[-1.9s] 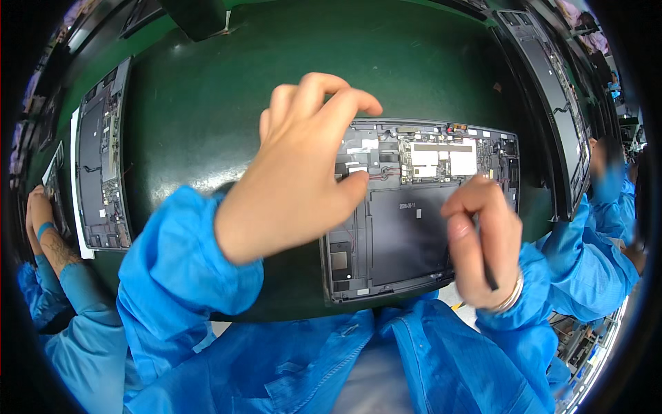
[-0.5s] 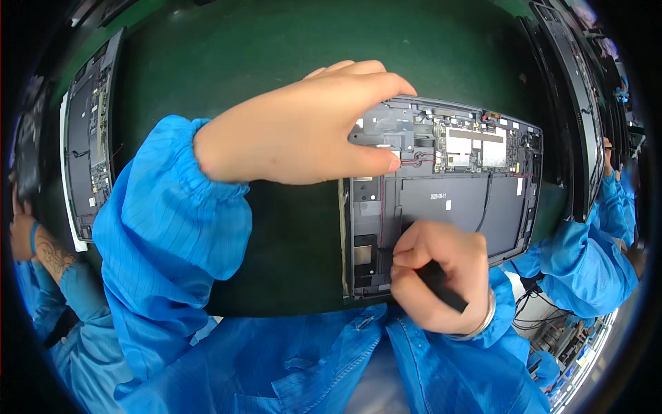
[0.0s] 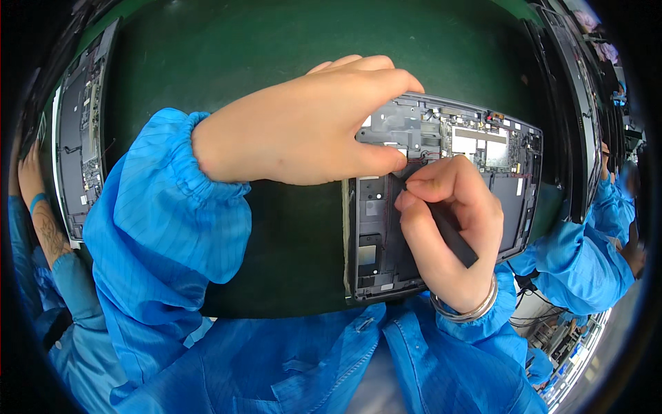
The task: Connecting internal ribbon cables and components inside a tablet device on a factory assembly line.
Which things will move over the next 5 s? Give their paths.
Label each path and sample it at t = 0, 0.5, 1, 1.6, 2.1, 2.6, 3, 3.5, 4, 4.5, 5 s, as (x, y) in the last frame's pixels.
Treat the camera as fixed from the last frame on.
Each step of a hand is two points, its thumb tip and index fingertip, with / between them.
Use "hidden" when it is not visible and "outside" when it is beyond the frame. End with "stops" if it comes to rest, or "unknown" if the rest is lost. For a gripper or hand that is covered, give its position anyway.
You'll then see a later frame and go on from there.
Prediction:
open gray tablet chassis: (440, 195) (439, 194) (448, 161) outside outside (384, 7) outside outside stops
open gray tablet chassis with loose red wire: (577, 106) (577, 106) (577, 106) (577, 106) (577, 106) (577, 106) (577, 106) (577, 106) (573, 106) (505, 145) (466, 210)
black plastic pry tool: (449, 232) (423, 301) (472, 246) hidden hidden hidden hidden hidden hidden hidden hidden
stack of dark tablet chassis: hidden hidden hidden hidden outside outside (552, 18) stops
left hand: (378, 153)/(410, 98) (378, 155)/(409, 97) (377, 79)/(388, 11) outside outside outside outside outside (532, 5)/(523, 5) (339, 167)/(298, 69) (355, 155)/(361, 125)
right hand: (405, 200)/(421, 196) (391, 274)/(405, 273) (436, 240)/(468, 227) (361, 19)/outside (413, 62)/(399, 37) (374, 97)/(363, 75) (378, 79)/(385, 24) outside (575, 177)/(575, 189) (535, 214)/(541, 229) (505, 217)/(533, 233)

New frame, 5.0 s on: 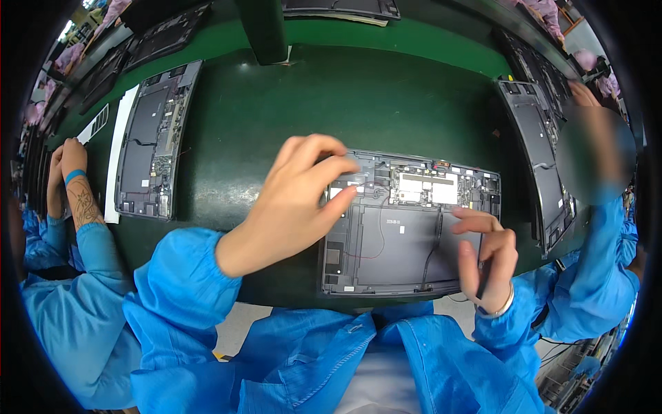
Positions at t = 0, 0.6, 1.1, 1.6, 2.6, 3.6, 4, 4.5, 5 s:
left hand: (344, 189)/(348, 171) (364, 197)/(353, 194) (364, 204)/(367, 193) (360, 210)/(360, 200) (361, 210)/(368, 198) (358, 203)/(365, 196) (362, 206)/(370, 197) (357, 210)/(359, 197) (350, 206)/(347, 202)
right hand: (458, 241)/(481, 251) (396, 237)/(415, 233) (390, 231)/(404, 224) (393, 235)/(411, 237) (395, 239)/(411, 237) (396, 234)/(416, 234) (395, 248)/(397, 239) (401, 245)/(412, 235) (380, 250)/(387, 245)

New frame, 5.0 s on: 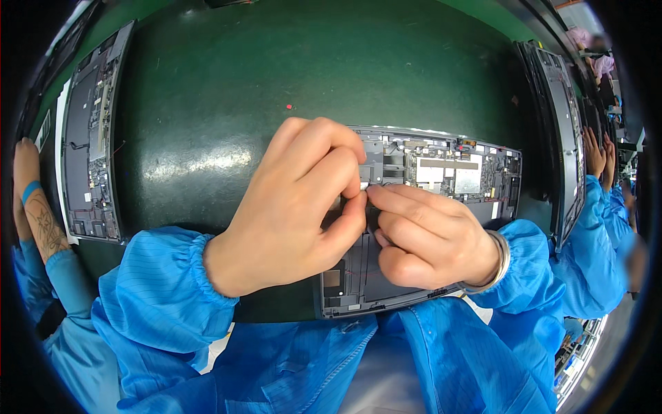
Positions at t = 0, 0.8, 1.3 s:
left hand: (345, 197)/(343, 197) (305, 203)/(334, 192) (303, 202)/(332, 193)
right hand: (386, 250)/(398, 248) (389, 248)/(401, 233) (376, 252)/(381, 249)

